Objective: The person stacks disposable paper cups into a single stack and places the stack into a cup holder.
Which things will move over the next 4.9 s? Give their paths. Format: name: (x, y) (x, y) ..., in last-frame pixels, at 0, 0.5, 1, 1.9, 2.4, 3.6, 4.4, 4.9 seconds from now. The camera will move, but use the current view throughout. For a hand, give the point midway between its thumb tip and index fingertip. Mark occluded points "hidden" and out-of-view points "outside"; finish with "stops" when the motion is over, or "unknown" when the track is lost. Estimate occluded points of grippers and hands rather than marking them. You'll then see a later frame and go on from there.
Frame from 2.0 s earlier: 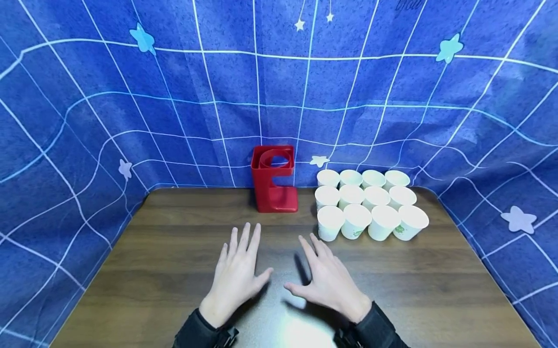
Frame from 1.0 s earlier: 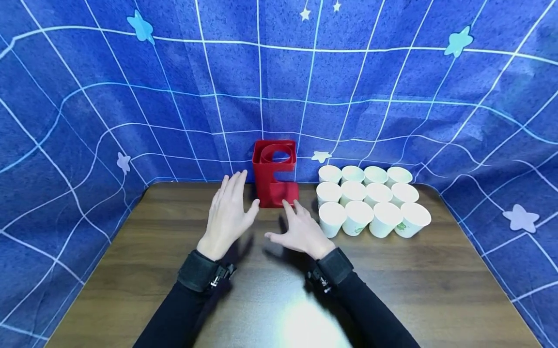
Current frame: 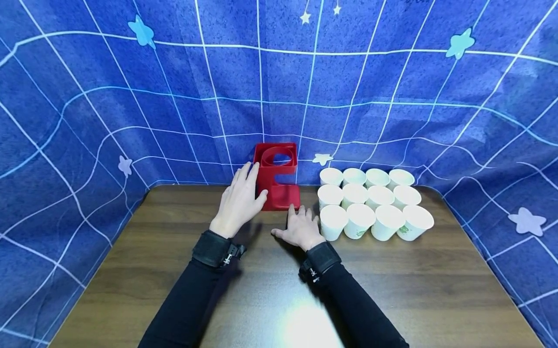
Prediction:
red plastic cup holder: (276, 177) (273, 184) (268, 195) (257, 212) (250, 215) (247, 218) stops
left hand: (255, 177) (250, 179) (242, 188) (227, 209) (220, 214) (217, 216) (240, 270) (286, 281)
right hand: (275, 218) (279, 224) (283, 226) (276, 246) (270, 251) (267, 253) (296, 267) (315, 272)

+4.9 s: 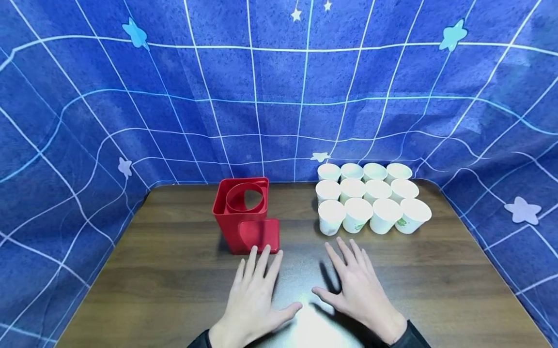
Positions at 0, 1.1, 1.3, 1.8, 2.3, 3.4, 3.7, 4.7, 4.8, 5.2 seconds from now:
white paper cup: (331, 217) (331, 217) (331, 217) (331, 217) (331, 216) (326, 221) (318, 228) (298, 260) (297, 262) (296, 266)
left hand: (285, 276) (316, 266) (319, 258) (323, 227) (322, 215) (320, 221) (313, 229) (295, 261) (294, 264) (292, 268)
right hand: (314, 267) (337, 243) (345, 235) (358, 228) (368, 222) (374, 217) (360, 224) (337, 240) (337, 240) (348, 236)

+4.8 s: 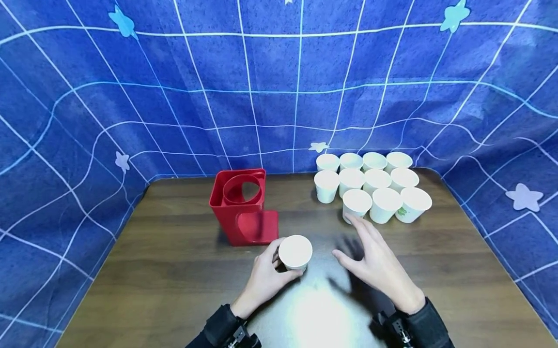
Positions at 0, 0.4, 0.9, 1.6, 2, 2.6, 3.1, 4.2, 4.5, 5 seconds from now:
white paper cup: (295, 253) (293, 257) (297, 262) (297, 265) (297, 265) (296, 265) (297, 265) stops
white paper cup: (413, 204) (413, 204) (413, 204) (413, 204) (413, 204) (409, 205) (409, 204) (437, 184) (429, 179) (385, 189)
left hand: (292, 256) (290, 259) (294, 265) (294, 268) (295, 268) (295, 270) (297, 269) stops
right hand: (334, 231) (345, 227) (394, 197) (431, 188) (423, 195) (414, 200) (411, 202) (439, 181) (433, 180) (389, 191)

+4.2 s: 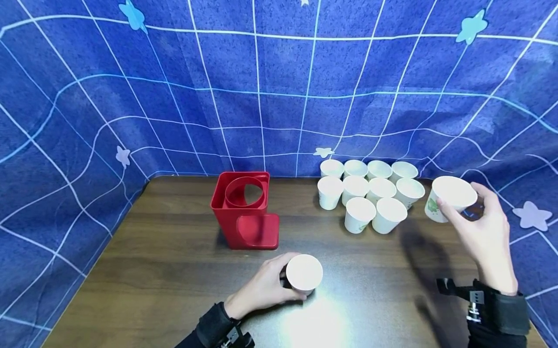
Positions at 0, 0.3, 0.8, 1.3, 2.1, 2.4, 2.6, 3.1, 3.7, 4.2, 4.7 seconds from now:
white paper cup: (303, 274) (304, 274) (304, 274) (306, 275) (306, 281) stops
white paper cup: (450, 198) (443, 194) (399, 202) (352, 223) (316, 252) (313, 259) (311, 264) (310, 268) (309, 272) stops
right hand: (448, 194) (443, 193) (398, 202) (349, 222) (315, 249) (310, 258) (307, 262) (306, 265) (306, 270) stops

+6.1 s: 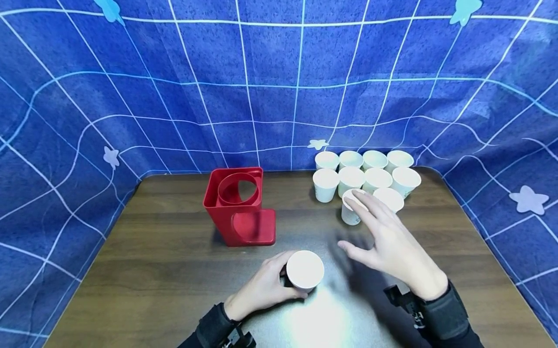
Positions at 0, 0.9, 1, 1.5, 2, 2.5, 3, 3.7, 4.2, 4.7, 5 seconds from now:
white paper cup: hidden (305, 269) (305, 269) (305, 270) (305, 269) (305, 269) (305, 269) (305, 270) (304, 270) (303, 279) (303, 281)
white paper cup: (390, 200) (390, 200) (390, 200) (384, 205) (385, 204) (387, 203) (398, 195) (355, 209) (320, 239) (308, 256) (305, 261)
right hand: (337, 221) (396, 188) (398, 188) (381, 198) (380, 200) (384, 198) (395, 190) (356, 208) (319, 238) (307, 253) (303, 258)

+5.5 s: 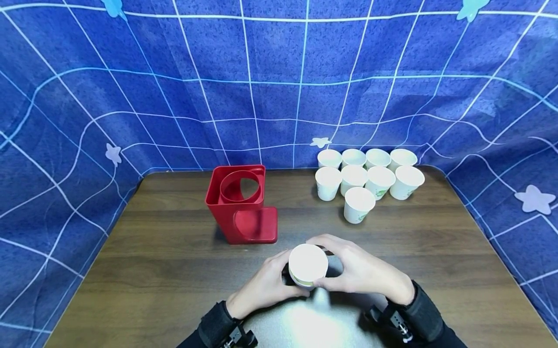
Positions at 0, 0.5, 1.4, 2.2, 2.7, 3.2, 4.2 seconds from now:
white paper cup: (358, 204) (358, 204) (358, 204) (358, 204) (357, 204) (358, 204) (347, 203)
right hand: (303, 265) (303, 267) (319, 238) (360, 193) (356, 198) (355, 198) (346, 201)

